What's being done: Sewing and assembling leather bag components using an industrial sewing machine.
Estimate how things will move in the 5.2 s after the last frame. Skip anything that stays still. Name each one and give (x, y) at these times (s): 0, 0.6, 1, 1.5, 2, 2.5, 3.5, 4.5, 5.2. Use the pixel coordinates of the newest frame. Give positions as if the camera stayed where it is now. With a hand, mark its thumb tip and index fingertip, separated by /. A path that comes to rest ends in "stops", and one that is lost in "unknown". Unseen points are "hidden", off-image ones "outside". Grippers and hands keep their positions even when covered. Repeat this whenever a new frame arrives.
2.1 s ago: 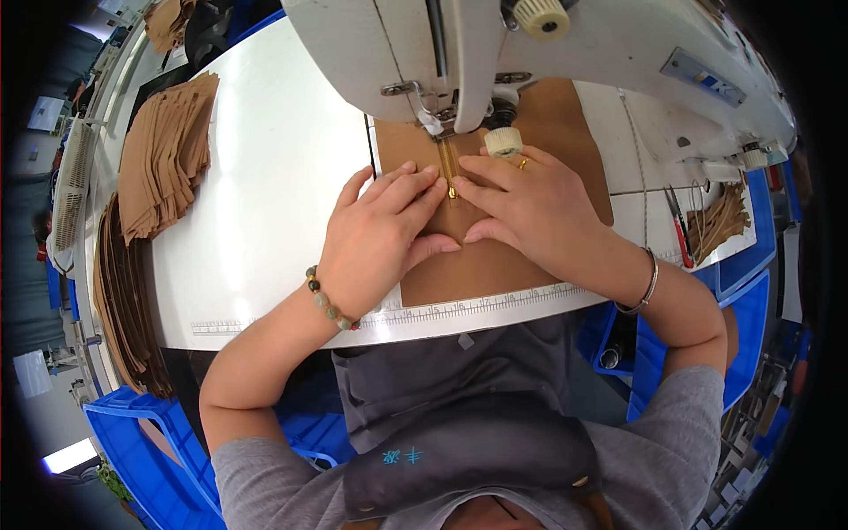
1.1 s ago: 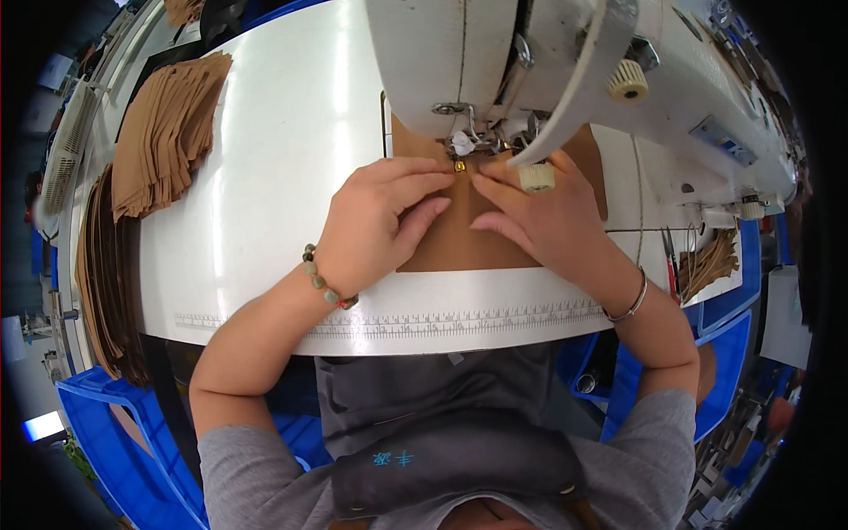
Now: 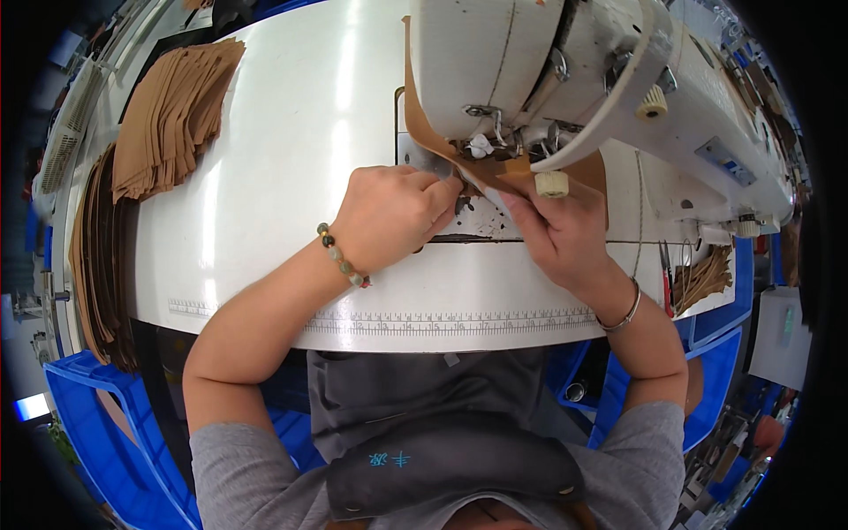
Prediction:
large brown panel with gold zipper: (493, 170) (491, 191) (495, 199) (489, 197) (490, 184) (492, 181) (501, 183) (499, 183) (497, 173)
left hand: (446, 199)/(446, 190) (422, 193)/(420, 170) (450, 254)/(458, 192) (453, 258)/(459, 194) (454, 242)/(456, 179) (455, 229)/(452, 169) (467, 224)/(461, 168) (468, 222)/(460, 168) (550, 258)/(540, 185)
right hand: (506, 198)/(500, 182) (471, 230)/(465, 188) (497, 194)/(501, 185) (476, 231)/(479, 192) (474, 221)/(483, 190) (476, 210)/(485, 183) (793, 193)/(787, 187) unknown

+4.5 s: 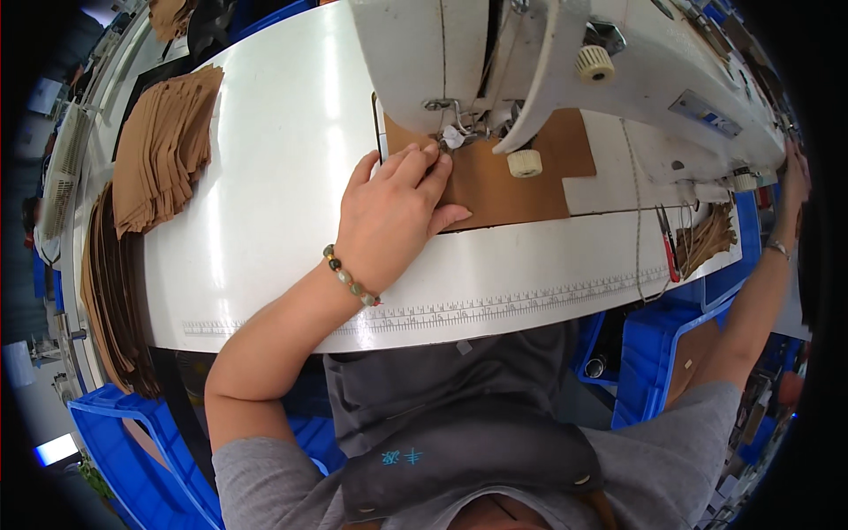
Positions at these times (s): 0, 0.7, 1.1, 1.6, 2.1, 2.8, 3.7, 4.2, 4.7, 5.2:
large brown panel with gold zipper: (485, 170) (482, 160) (507, 214) (520, 218) (518, 211) (515, 209) (513, 203) (515, 205) (508, 196) (543, 184)
left hand: (459, 212)/(444, 160) (546, 236)/(526, 166) (447, 276)/(452, 241) (455, 249)/(437, 173) (457, 251)/(436, 168) (458, 244)/(434, 161) (458, 238)/(432, 160) (459, 242)/(435, 165) (439, 205)/(414, 173) (426, 198)/(422, 172)

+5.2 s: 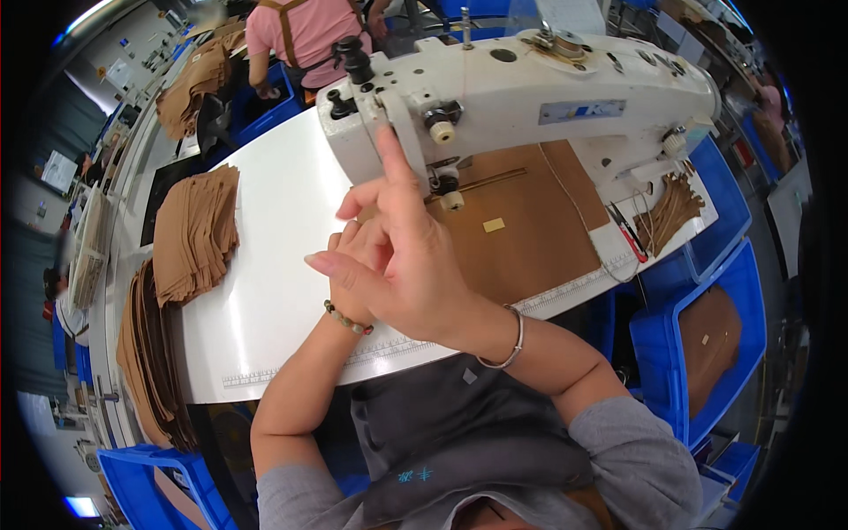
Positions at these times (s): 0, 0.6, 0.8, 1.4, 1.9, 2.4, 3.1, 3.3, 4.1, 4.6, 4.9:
large brown panel with gold zipper: (497, 219) (489, 218) (485, 231) (489, 337) (489, 340) (477, 324) (484, 332) (482, 328) (735, 319) (714, 319) (714, 319)
red-handled thread snips: (628, 235) (628, 235) (628, 235) hidden hidden (428, 271) (632, 221) (670, 257) stops
left hand: (409, 251)/(403, 232) (436, 297)/(444, 257) (434, 322)/(441, 286) (419, 406)/(436, 377) (449, 442)/(440, 384) (446, 364)/(410, 322) (433, 370)/(406, 338) (427, 369)/(402, 336) (320, 341)/(295, 308) (329, 342)/(304, 312) (336, 344)/(313, 317)
right hand: (326, 267)/(381, 149) (357, 314)/(362, 268) (380, 325)/(361, 269) (608, 203)/(610, 190) (657, 195)/(656, 178) (457, 278)/(452, 265) (632, 226)/(631, 209) (601, 241)/(604, 224) (764, 341)/(761, 347) (678, 205)/(673, 193) (670, 190)/(659, 180)

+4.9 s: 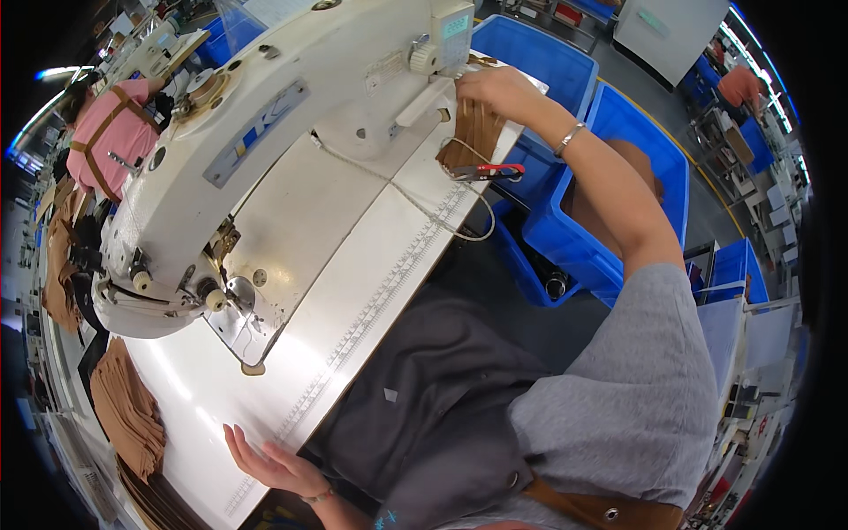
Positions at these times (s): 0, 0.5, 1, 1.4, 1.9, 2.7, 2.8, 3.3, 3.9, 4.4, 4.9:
brown zipper with gold teeth: hidden (471, 122) (513, 33) (495, 158) (477, 154) (455, 254) (422, 275) (317, 352) stops
right hand: (478, 98)/(460, 96) (475, 106)/(459, 103) (515, 50)/(511, 35) (495, 129)/(469, 118) (484, 126)/(472, 115) (407, 337)/(392, 287) (371, 350)/(363, 296) (308, 338)/(291, 342) (307, 339)/(288, 340) (301, 334)/(288, 337) (302, 334)/(288, 336)

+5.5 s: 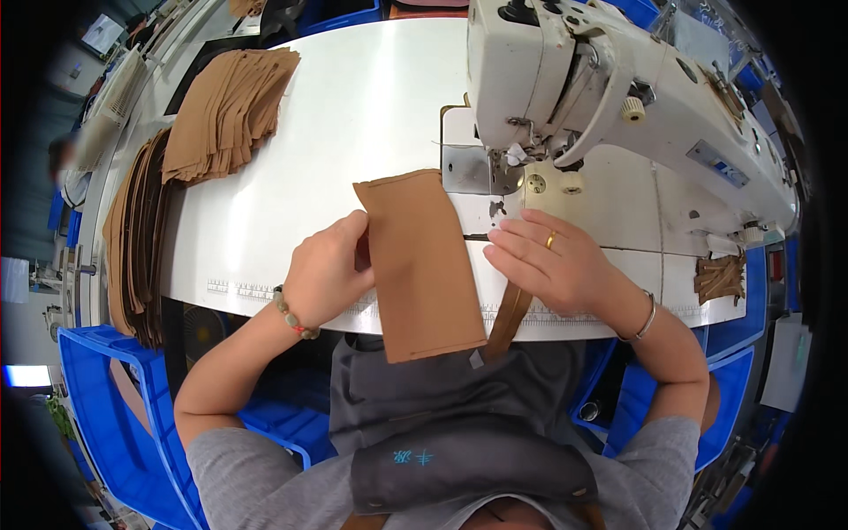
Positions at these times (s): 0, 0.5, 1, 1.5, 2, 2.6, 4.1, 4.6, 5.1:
brown zipper with gold teeth: (514, 298) (546, 298) (531, 294) (531, 290) (530, 294) (535, 273) (527, 274) (506, 261) (506, 264)
small brown rectangular fabric piece: (421, 265) (492, 285) (490, 276) (504, 282) (503, 286) (508, 263) (512, 259) (520, 257) (520, 260)
left hand: (386, 265)/(372, 242) (446, 283)/(437, 253) (444, 240)/(441, 231) (468, 243)/(485, 197) (475, 249)/(491, 202) (478, 219)/(490, 177) (486, 276)/(488, 206) (491, 277)/(480, 182) (489, 281)/(482, 199)
right hand: (516, 273)/(495, 251) (536, 251)/(522, 232) (527, 240)/(504, 214) (523, 233)/(507, 209) (525, 236)/(508, 215) (532, 210)/(505, 186) (527, 252)/(519, 234) (508, 249)/(495, 225) (510, 248)/(502, 222)

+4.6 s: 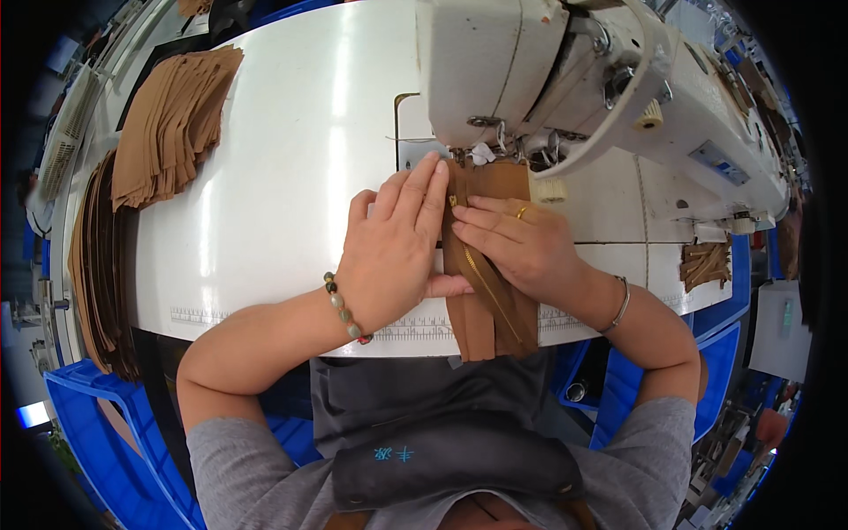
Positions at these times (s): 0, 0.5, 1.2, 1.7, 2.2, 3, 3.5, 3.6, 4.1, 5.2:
small brown rectangular fabric piece: (493, 260) (493, 263) (491, 264) (490, 267) (493, 271) (497, 267) (498, 263) (499, 263) (508, 248) (511, 253)
left hand: (462, 281)/(444, 179) (461, 286)/(446, 199) stops
right hand: (479, 252)/(463, 227) (481, 249)/(471, 222) (470, 249)/(473, 220) (476, 257)/(472, 215) (474, 260)/(474, 207) (482, 252)/(482, 204) (481, 244)/(481, 195) (484, 242)/(483, 196) (499, 318)/(500, 305) (474, 364)/(473, 358)

